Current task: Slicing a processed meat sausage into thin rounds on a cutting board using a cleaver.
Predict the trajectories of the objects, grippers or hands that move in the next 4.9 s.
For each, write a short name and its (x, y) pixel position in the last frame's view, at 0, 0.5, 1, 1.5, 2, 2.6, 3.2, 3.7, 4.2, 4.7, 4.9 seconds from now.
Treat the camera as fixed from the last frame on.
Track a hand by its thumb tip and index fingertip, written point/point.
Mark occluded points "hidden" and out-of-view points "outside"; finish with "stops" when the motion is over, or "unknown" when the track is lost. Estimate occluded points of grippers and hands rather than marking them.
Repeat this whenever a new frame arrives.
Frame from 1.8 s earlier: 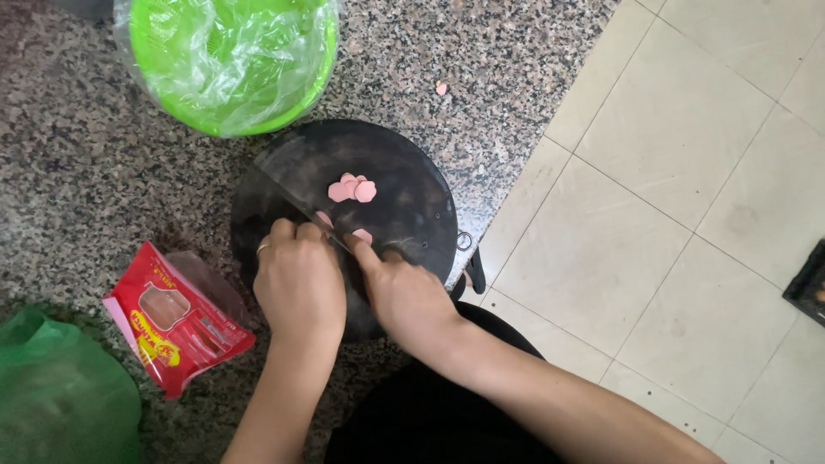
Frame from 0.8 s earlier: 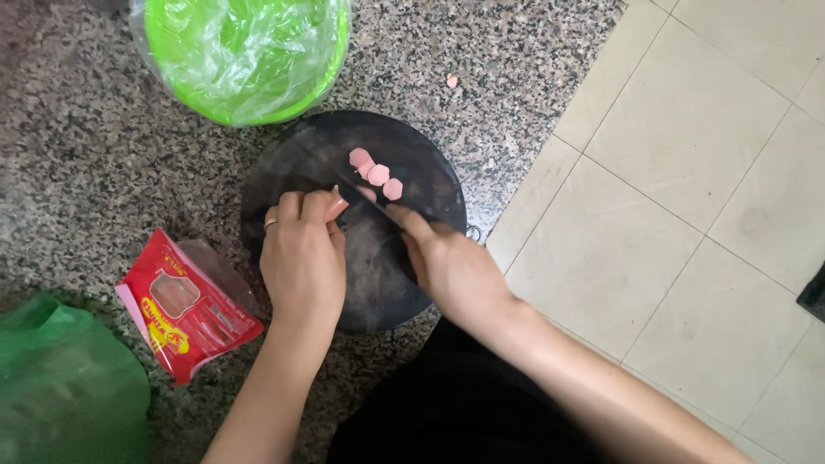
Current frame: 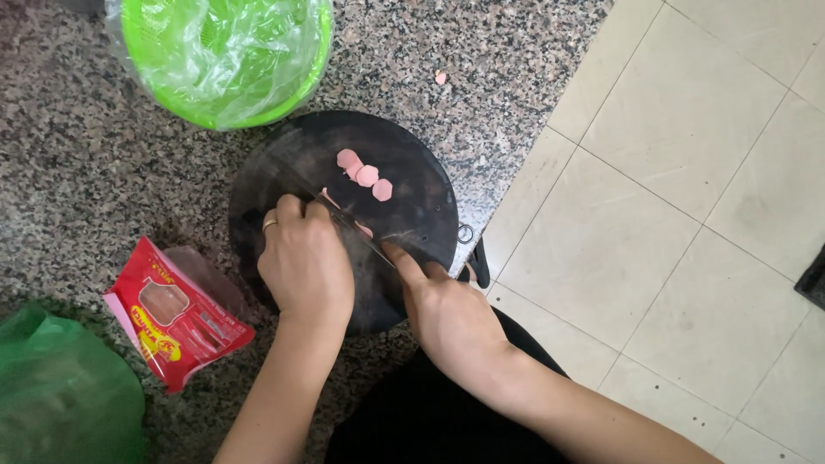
cleaver with wooden handle: (357, 232) (352, 230) (353, 230) (336, 217) (353, 225) (348, 226) (341, 224) (357, 237) (337, 215) (361, 242) (356, 239)
left hand: (320, 216)/(318, 228) (333, 211)/(320, 229) (340, 214)/(322, 227) (328, 210)/(317, 226) (325, 212)/(316, 225) (326, 222)/(319, 228) (326, 224)/(320, 230) stops
right hand: (410, 289)/(395, 239) (400, 291)/(387, 240) (397, 282)/(386, 238) (374, 257)/(356, 225) (397, 270)/(382, 239) (395, 272)/(375, 239) (392, 266)/(366, 234) (409, 281)/(387, 249) (378, 256)/(362, 224) (409, 287)/(394, 259) (408, 284)/(388, 255)

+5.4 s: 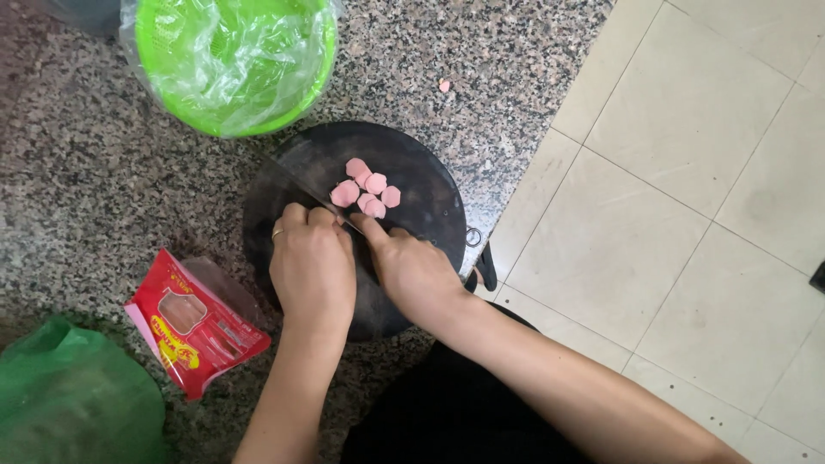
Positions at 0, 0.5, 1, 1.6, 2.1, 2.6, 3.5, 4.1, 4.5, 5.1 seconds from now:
cleaver with wooden handle: (338, 214) (369, 240) (355, 230) (349, 224) (365, 241) (335, 214) (368, 238) (332, 215) (360, 230) (366, 238)
right hand: (376, 250)/(362, 226) (424, 285)/(405, 257) (404, 267)/(384, 241) (402, 264)/(381, 241) (425, 282)/(400, 254) (380, 251)/(363, 229) (426, 282)/(404, 257) (379, 252)/(362, 229) (408, 266)/(389, 244) (413, 273)/(396, 251)

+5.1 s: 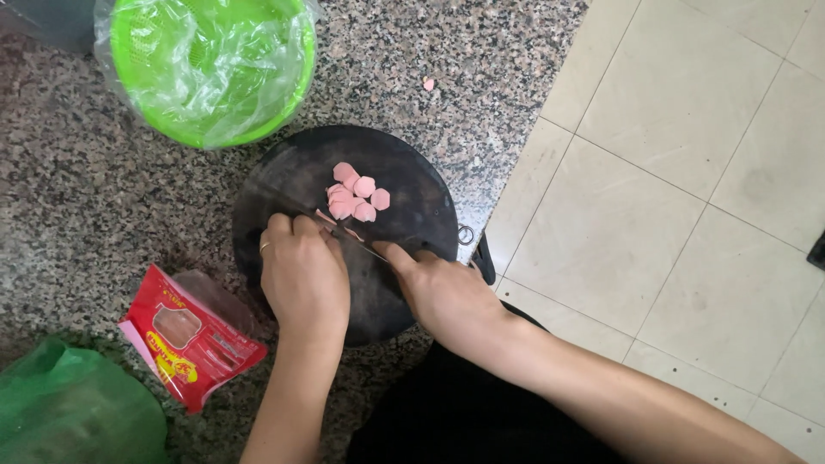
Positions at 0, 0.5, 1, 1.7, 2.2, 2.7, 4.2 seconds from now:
cleaver with wooden handle: (355, 240) (324, 222) (345, 243) (338, 236) (329, 226) (363, 250) (366, 254)
right hand: (404, 273)/(386, 251) (369, 253)/(351, 231) (397, 279)/(380, 256) (380, 268)/(363, 244) (369, 258)/(357, 238) (419, 289)/(400, 269) (423, 292)/(402, 272)

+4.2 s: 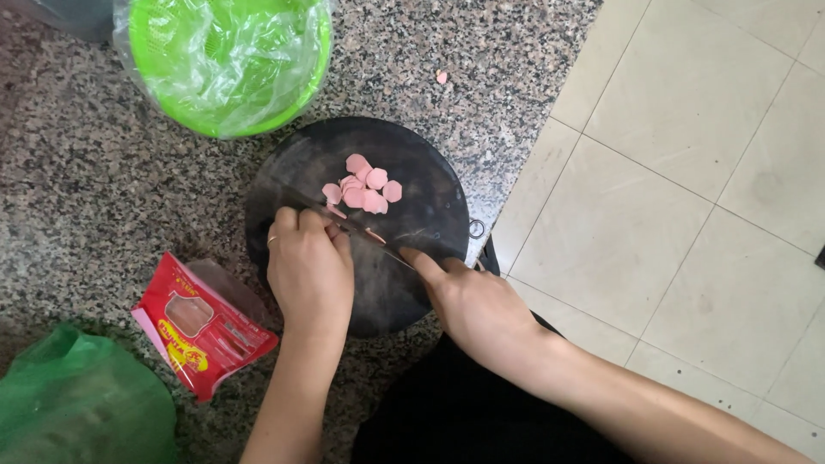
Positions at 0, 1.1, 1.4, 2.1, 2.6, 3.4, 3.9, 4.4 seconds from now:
cleaver with wooden handle: (378, 244) (364, 234) (372, 244) (338, 223) (372, 248) (331, 222) (366, 247) (352, 236)
right hand: (434, 283)/(413, 263) (413, 269)/(396, 248) (431, 285)/(408, 263) (381, 250)/(367, 232) (431, 286)/(409, 264) (381, 254)/(362, 231) (428, 285)/(402, 258) (410, 273)/(388, 248)

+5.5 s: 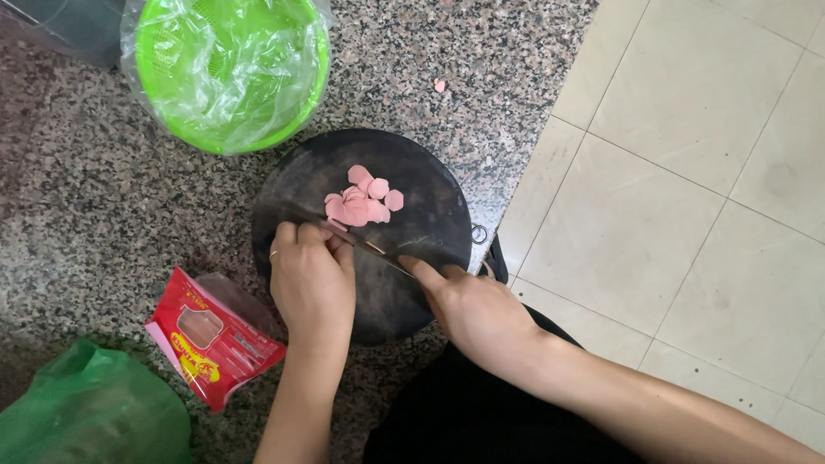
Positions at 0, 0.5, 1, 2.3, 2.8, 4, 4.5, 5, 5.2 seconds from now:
cleaver with wooden handle: (373, 253) (341, 232) (342, 225) (316, 220) (371, 252) (372, 231) (401, 245) (400, 240) (436, 177)
left hand: (337, 250)/(327, 247) (334, 248)/(328, 247) (331, 249)/(329, 245) (334, 250)/(327, 249) (335, 252)/(324, 248) (333, 256)/(319, 227) (380, 249)/(355, 244) (381, 240)/(364, 241) (380, 241)/(363, 231)
right hand: (435, 289)/(411, 266) (389, 263)/(371, 241) (389, 257)/(375, 238) (367, 250)/(347, 233) (434, 290)/(408, 266) (422, 273)/(418, 248) (431, 281)/(432, 251) (430, 276)/(436, 248) (451, 230)/(452, 212)

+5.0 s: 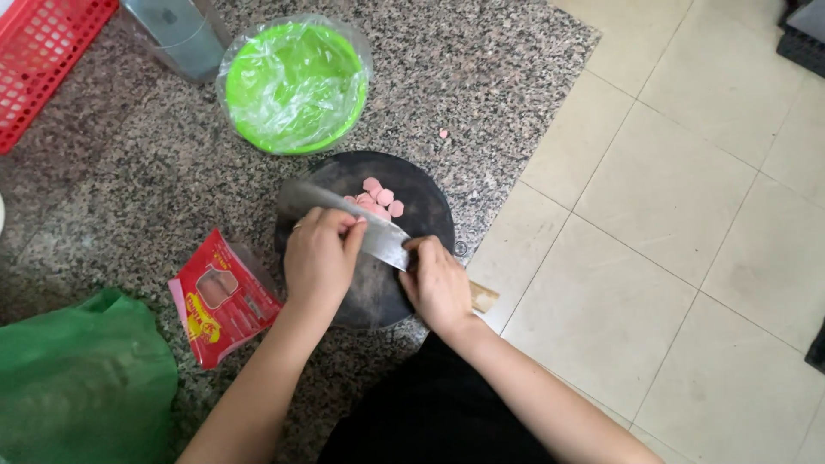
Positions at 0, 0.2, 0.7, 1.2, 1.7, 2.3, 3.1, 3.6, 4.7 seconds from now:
cleaver with wooden handle: (382, 240) (418, 193) (431, 180) (424, 178) (433, 181) (430, 183) (427, 182) (428, 186) (368, 236)
pink sausage: hidden hidden hidden hidden (322, 241) (322, 241) (322, 241) (322, 241) (343, 230)
pile of pink sausage slices: (375, 201) (375, 201) (380, 197) (379, 203) (293, 65) (320, 87) stops
left hand: (364, 230)/(351, 229) (362, 226)/(350, 216) (382, 226)/(388, 184) (379, 217)/(380, 210) (315, 78)/(309, 62) (282, 153)/(312, 134) (355, 208)/(342, 196) (311, 155)/(307, 141) (340, 230)/(338, 235)
right hand: (403, 278)/(410, 251) (424, 236)/(428, 225) (432, 200)/(431, 203) (423, 196)/(425, 199) (431, 200)/(430, 202) (429, 201)/(427, 202) (427, 200)/(425, 199) (427, 204)/(424, 204) (407, 281)/(392, 250)

